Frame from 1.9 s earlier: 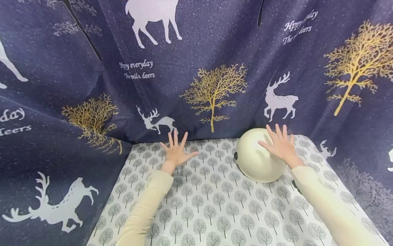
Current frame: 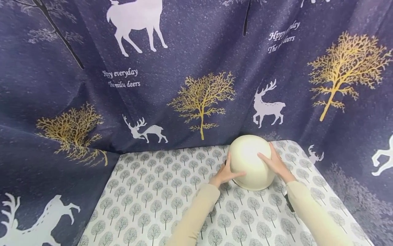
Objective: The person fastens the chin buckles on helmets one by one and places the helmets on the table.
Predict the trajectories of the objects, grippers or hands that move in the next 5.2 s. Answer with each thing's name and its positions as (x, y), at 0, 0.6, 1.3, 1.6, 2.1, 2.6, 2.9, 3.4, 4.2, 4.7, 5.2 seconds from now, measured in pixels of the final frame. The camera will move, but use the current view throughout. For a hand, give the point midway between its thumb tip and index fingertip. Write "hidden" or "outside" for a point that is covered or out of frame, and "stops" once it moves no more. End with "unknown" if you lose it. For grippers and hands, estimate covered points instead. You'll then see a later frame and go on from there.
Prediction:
cream helmet with black lining and chin straps: (252, 163) (248, 164) (238, 166) (233, 167) (225, 170) (215, 173) (211, 174) (210, 174) (205, 172) (204, 169) (203, 167)
left hand: (236, 162) (233, 162) (223, 165) (218, 166) (209, 170) (200, 174) (196, 175) (194, 175) (190, 171) (191, 165) (193, 161)
right hand: (265, 146) (259, 148) (249, 151) (244, 152) (234, 154) (223, 158) (220, 160) (218, 161) (217, 159) (219, 159) (220, 160)

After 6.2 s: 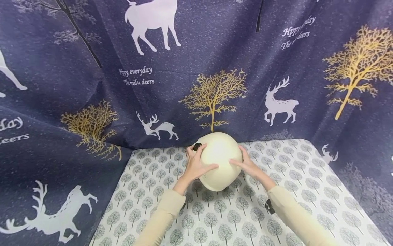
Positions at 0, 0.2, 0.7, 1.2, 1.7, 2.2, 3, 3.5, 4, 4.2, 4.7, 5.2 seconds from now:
cream helmet with black lining and chin straps: (218, 161) (219, 161) (222, 161) (227, 160) (232, 159) (235, 160) (220, 164) (225, 165) (225, 166) (226, 167) (227, 166) (217, 166)
left hand: (212, 155) (213, 156) (219, 157) (225, 155) (224, 156) (228, 158) (216, 160) (227, 164) (231, 167) (233, 168) (233, 172) (224, 174)
right hand: (234, 151) (232, 149) (226, 142) (227, 140) (234, 140) (244, 144) (232, 149) (234, 144) (226, 142) (226, 144) (234, 145) (230, 147)

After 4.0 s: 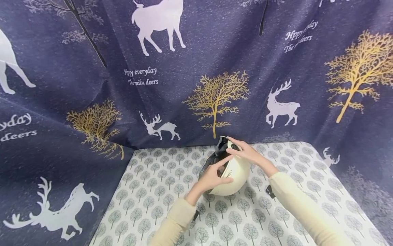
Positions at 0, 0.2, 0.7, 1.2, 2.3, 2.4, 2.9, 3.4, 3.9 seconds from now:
cream helmet with black lining and chin straps: (227, 167) (228, 167) (229, 167) (219, 166) (219, 166) (219, 166) (218, 165) (216, 166) (221, 169)
left hand: (233, 168) (235, 169) (234, 172) (225, 174) (219, 176) (218, 175) (214, 172) (203, 164) (202, 167)
right hand: (228, 143) (228, 145) (236, 146) (232, 148) (240, 152) (240, 153) (241, 156) (237, 158) (240, 163)

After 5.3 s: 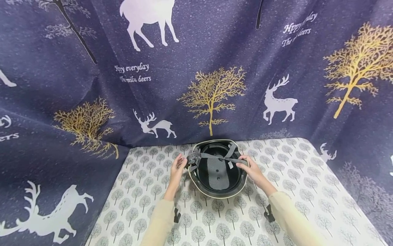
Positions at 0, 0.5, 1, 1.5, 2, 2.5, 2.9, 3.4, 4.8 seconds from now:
left hand: (182, 158) (186, 158) (189, 156) (188, 156) (186, 155) (191, 151) (199, 152) (202, 154) (203, 154)
right hand: (238, 162) (238, 162) (238, 162) (237, 162) (237, 161) (233, 153) (216, 151) (204, 153) (206, 151)

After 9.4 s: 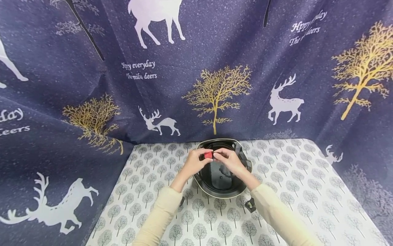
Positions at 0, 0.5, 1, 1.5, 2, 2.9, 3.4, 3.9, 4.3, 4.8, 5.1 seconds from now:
left hand: (212, 155) (213, 155) (207, 156) (203, 161) (202, 165) (200, 167) (192, 164) (197, 161) (200, 158) (202, 158) (199, 156)
right hand: (213, 154) (215, 153) (223, 152) (237, 151) (242, 158) (242, 160) (236, 162) (237, 157) (218, 171) (207, 183) (206, 179)

